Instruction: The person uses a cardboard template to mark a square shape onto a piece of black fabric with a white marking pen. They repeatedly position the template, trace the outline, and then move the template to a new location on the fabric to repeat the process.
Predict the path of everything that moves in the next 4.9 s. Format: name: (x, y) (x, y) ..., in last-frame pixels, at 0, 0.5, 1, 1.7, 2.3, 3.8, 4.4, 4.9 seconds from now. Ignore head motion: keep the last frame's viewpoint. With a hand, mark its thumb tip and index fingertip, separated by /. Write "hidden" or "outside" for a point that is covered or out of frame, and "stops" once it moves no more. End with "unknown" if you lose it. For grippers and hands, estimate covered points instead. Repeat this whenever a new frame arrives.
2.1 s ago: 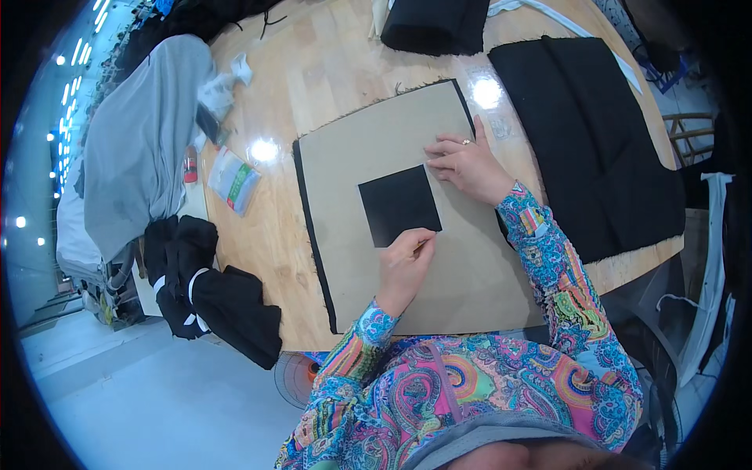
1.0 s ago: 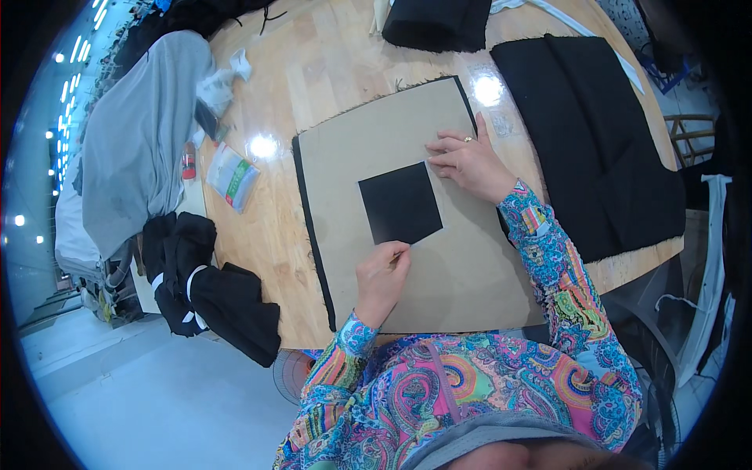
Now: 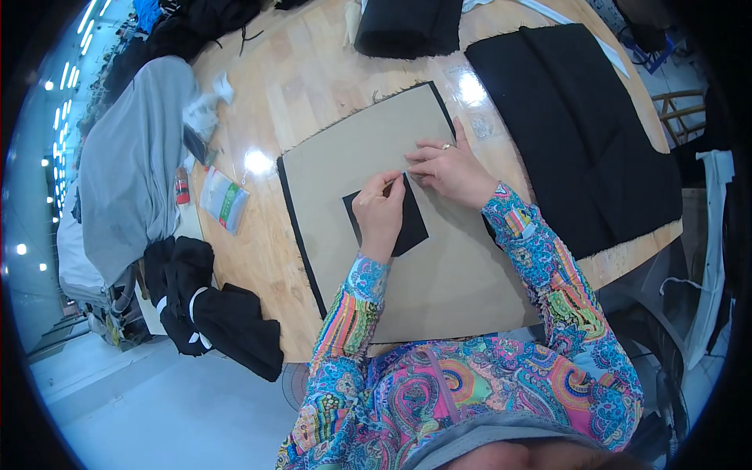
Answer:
cardboard template with pocket cutout: (438, 241) (438, 241) (438, 241) (441, 232) (438, 236) (199, 269) (221, 234) (221, 234)
thin white marking pen: (389, 183) (397, 214) (368, 252) (338, 292) (336, 292) (215, 326) (340, 330) (339, 329)
black fabric panel: (572, 139) (572, 139) (572, 139) (592, 137) (586, 151) (582, 152) (593, 148) (594, 144)
left hand: (398, 178)/(395, 174) (414, 218)/(413, 213) (417, 248)/(417, 243) (338, 270)/(338, 259) (337, 269)/(337, 257) (204, 315)/(206, 321) (347, 313)/(342, 312) (347, 313)/(344, 312)

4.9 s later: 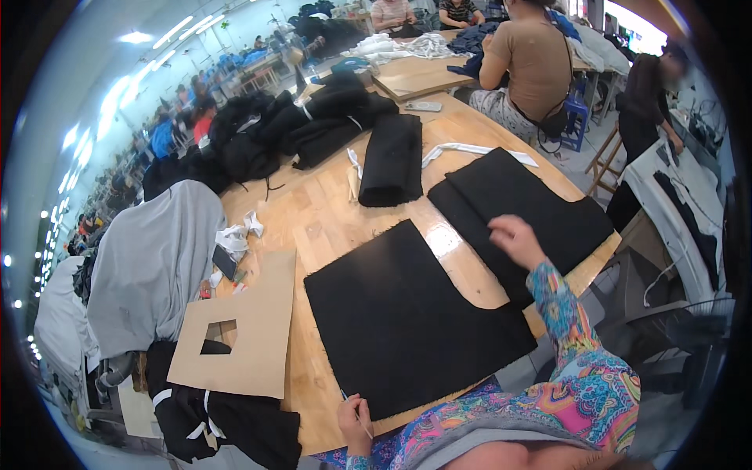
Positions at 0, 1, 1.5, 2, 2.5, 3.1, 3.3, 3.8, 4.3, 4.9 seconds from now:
thin white marking pen: (358, 417) (361, 425) (388, 410) (378, 402) (366, 407) (318, 345) (323, 287) (346, 126) (445, 177) (505, 301)
black fabric panel: (399, 320) (399, 320) (399, 320) (399, 320) (398, 322) (388, 311) (416, 290) (451, 193) (500, 156) (512, 227)
left hand: (365, 402)/(363, 401) (369, 406)/(365, 405) (398, 429)/(395, 423) (385, 422)/(384, 418) (378, 404)/(375, 403) (324, 368)/(328, 360) (277, 335)/(274, 349) (349, 110)/(346, 111) (459, 192)/(457, 193) (507, 297)/(509, 295)
right hand: (499, 235)/(501, 224) (426, 214)/(428, 199) (440, 211)/(443, 202) (465, 390)/(448, 372) (469, 391)/(453, 369) (497, 325)/(479, 315) (542, 257)/(529, 237) (545, 85)/(536, 82) (594, 118)/(586, 113) (608, 208)/(603, 205)

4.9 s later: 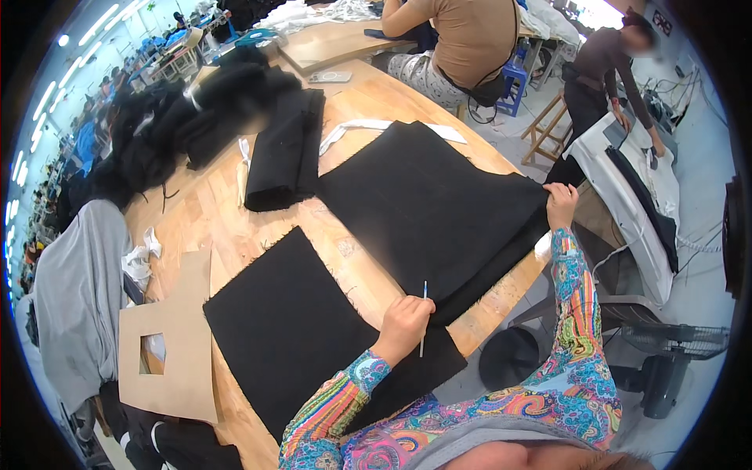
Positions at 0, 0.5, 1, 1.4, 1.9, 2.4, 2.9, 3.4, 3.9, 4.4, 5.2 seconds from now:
cardboard template with pocket cutout: (177, 358) (177, 358) (177, 358) (177, 358) (173, 359) (158, 374) (167, 385) (336, 354) (339, 346) stops
thin white marking pen: (424, 317) (435, 325) (445, 327) (313, 388) (192, 411) (173, 417) outside (268, 423) (275, 421) stops
black fabric panel: (432, 217) (436, 216) (436, 216) (417, 220) stops
left hand: (427, 311)/(429, 311) (437, 318)/(439, 319) (448, 322)/(450, 319) (326, 383)/(321, 382) (188, 395)/(184, 407) (163, 402)/(164, 413) outside (274, 405)/(267, 412) stops
right hand: (553, 190)/(547, 187) (563, 207)/(560, 202) (560, 203)/(559, 192) (426, 281)/(417, 264) (295, 409)/(273, 378) (295, 413)/(274, 380) (322, 262)/(290, 278) (360, 278)/(346, 283) (372, 297)/(357, 265) stops

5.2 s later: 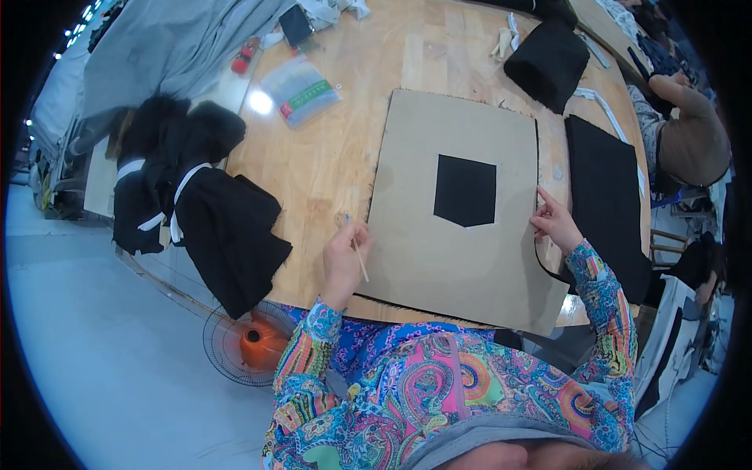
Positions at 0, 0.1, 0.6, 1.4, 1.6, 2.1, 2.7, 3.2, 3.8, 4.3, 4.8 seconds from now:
thin white marking pen: (357, 249) (358, 247) (359, 244) (353, 246) (354, 246) (406, 204) (467, 156) (474, 158) (404, 151) (411, 154) (403, 155)
left hand: (370, 241)/(364, 236) (370, 239)/(364, 235) (372, 239)/(364, 232) (368, 241)/(362, 234) (369, 239)/(361, 233) (371, 204)/(371, 193) (485, 164)/(480, 161) (488, 166)/(483, 162) (425, 156)/(421, 155) (430, 157)/(425, 155) (422, 157)/(418, 155)
right hand: (533, 221)/(537, 188) (533, 221)/(537, 187) (533, 220)/(538, 188) (531, 224)/(536, 188) (528, 217)/(533, 177) (505, 218)/(506, 189) (502, 211)/(499, 189) (499, 219)/(498, 186) (502, 221)/(503, 190) stops

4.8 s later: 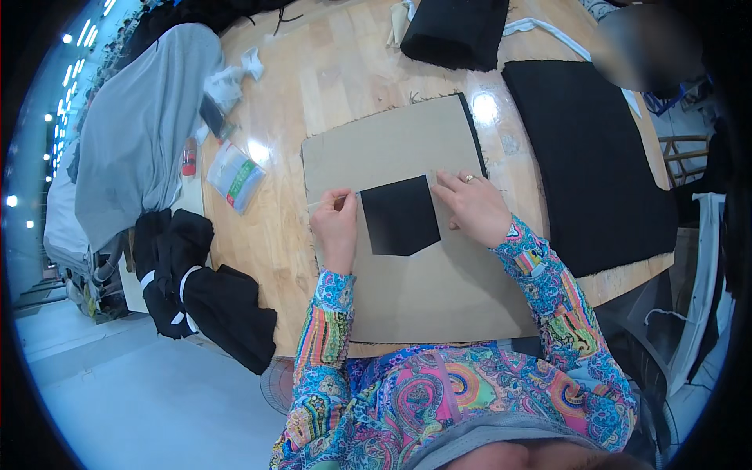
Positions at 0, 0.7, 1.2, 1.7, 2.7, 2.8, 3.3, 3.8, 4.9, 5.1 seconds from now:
thin white marking pen: (331, 200) (344, 239) (351, 261) (385, 267) (353, 264) (380, 268) (418, 254) (394, 266) (407, 186) (408, 186)
left hand: (349, 194)/(347, 192) (361, 234)/(358, 232) (370, 257)/(369, 254) (400, 258)/(398, 256) (371, 258)/(370, 255) (397, 257)/(396, 254) (432, 247)/(430, 243) (407, 258)/(405, 254) (418, 182)/(415, 179) (418, 181)/(415, 178)

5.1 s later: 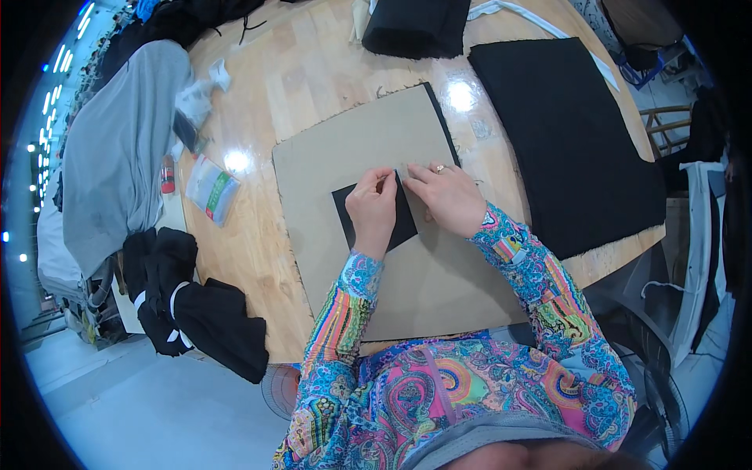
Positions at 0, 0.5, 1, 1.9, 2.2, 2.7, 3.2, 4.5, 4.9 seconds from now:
cardboard template with pocket cutout: (418, 242) (418, 242) (418, 242) (337, 257) (183, 264) (181, 298) stops
thin white marking pen: (380, 181) (395, 218) (389, 245) (226, 329) (196, 344) (319, 317) (355, 322) (190, 382) hidden
black fabric panel: (404, 220) (404, 220) (404, 220) (404, 220) (404, 220) (404, 220) (392, 222) (486, 257) (519, 82)
left hand: (389, 175)/(386, 172) (403, 216)/(402, 213) (392, 239)/(390, 234) (250, 288)/(246, 295) (183, 319)/(182, 327) (327, 338)/(325, 332) (360, 324)/(360, 319) (229, 366)/(203, 397) outside
right hand: (433, 212)/(412, 182) (429, 209)/(414, 184) (429, 209)/(412, 181) (444, 191)/(441, 147) (437, 282)/(428, 255) (430, 328)/(414, 299) (431, 326)/(416, 294) (660, 302)/(680, 284) unknown

